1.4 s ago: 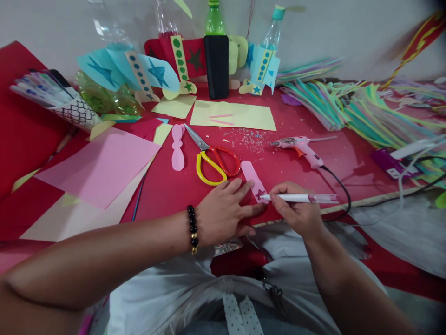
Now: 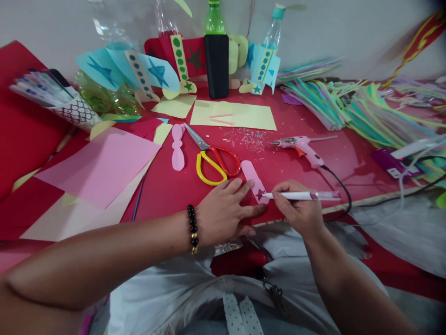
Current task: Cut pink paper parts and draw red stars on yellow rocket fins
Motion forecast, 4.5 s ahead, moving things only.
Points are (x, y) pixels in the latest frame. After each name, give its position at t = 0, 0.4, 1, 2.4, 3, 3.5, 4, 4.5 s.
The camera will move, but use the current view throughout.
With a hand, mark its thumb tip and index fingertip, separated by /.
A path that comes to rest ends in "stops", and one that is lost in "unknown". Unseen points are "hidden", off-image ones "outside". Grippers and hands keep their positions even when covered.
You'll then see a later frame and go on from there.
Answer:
white marker with red tip: (301, 195) (304, 194) (305, 194) (305, 195) (303, 195) (305, 195) (304, 194) (311, 190)
right hand: (276, 192)/(274, 196) (278, 190)/(276, 194) (278, 191)/(277, 195) (278, 192)/(277, 197) (278, 193)/(277, 198) (278, 192)/(277, 198) (279, 191)/(278, 197) (289, 181)/(284, 178)

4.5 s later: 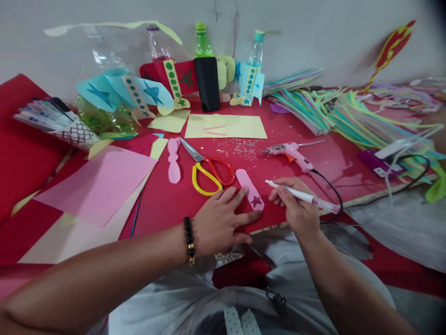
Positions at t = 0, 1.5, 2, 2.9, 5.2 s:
white marker with red tip: (301, 195) (291, 196) (289, 196) (290, 198) (293, 188)
rounded pink paper strip with star: (249, 189) (238, 166) (208, 132) hidden (201, 128)
left hand: (253, 241)/(262, 213) (227, 154)/(222, 158) (200, 122)/(195, 119) (218, 117)/(213, 114) unknown
right hand: (280, 188)/(275, 185) (277, 188)/(272, 180) (276, 187)/(271, 181) (274, 188)/(269, 182) (279, 187)/(290, 177)

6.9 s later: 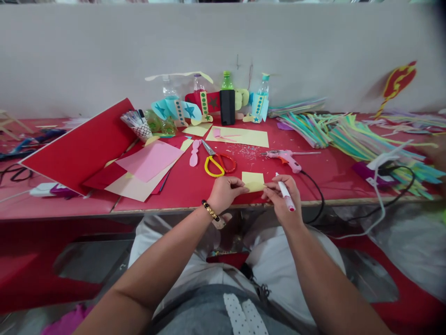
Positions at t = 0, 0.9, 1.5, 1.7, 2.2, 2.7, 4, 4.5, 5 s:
white marker with red tip: (286, 195) (269, 197) (269, 208) (271, 209) (277, 221) (274, 221) (252, 176) (250, 173) (247, 157)
yellow paper fin with rounded end: (253, 181) (251, 188) (252, 187) (253, 187) (249, 193) (248, 193) (229, 162) (226, 168) (227, 168)
left hand: (251, 189)/(245, 192) (241, 200)/(244, 205) (242, 199)/(244, 201) (245, 200)/(244, 196) (240, 173)/(238, 176) (238, 173)/(235, 177) (225, 180)/(229, 178) (228, 201)/(228, 181) (227, 211)/(229, 183)
right hand: (265, 189)/(274, 183) (261, 193)/(265, 189) (259, 202)/(259, 199) (263, 200)/(260, 200) (267, 210)/(264, 209) (266, 210)/(262, 210) (244, 170)/(239, 169) (243, 169)/(237, 169) (234, 160)/(232, 161)

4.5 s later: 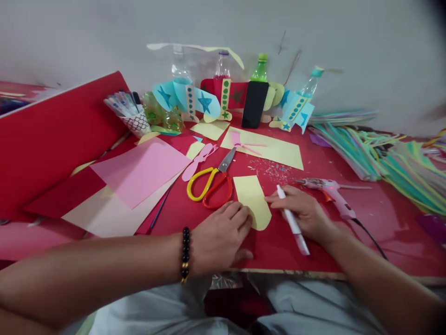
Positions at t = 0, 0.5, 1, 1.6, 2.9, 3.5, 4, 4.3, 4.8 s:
white marker with red tip: (292, 220) (289, 193) (287, 195) (283, 194) (290, 198) (283, 194) (289, 196) (295, 195) (283, 202)
left hand: (253, 257)/(253, 220) (255, 284)/(255, 225) (257, 282)/(255, 225) (256, 279)/(253, 224) (255, 277)/(256, 222) (256, 268)/(255, 223) stops
right hand: (278, 208)/(270, 207) (267, 192)/(263, 192) (263, 192)/(267, 196) (261, 191)/(265, 194) (263, 195)/(267, 199) (260, 191)/(263, 193) (265, 192)/(269, 199) (270, 197)/(276, 204) (258, 200)/(260, 202)

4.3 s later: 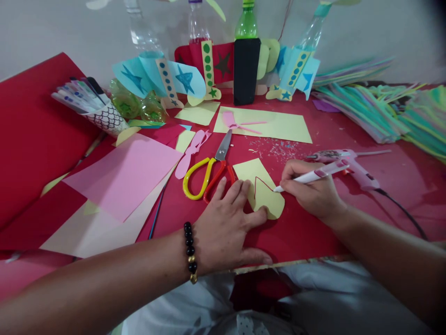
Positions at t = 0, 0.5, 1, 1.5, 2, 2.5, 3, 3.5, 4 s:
white marker with red tip: (312, 175) (298, 185) (289, 189) (308, 172) (310, 170) (308, 175) (302, 189) (301, 193) (292, 191)
right hand: (281, 181)/(289, 189) (268, 187)/(271, 189) (262, 190)/(264, 192) (279, 172)/(284, 178) (280, 171)/(287, 177) (280, 174)/(286, 182) (271, 189)/(276, 194) (268, 194)/(273, 199) (264, 193)/(264, 192)

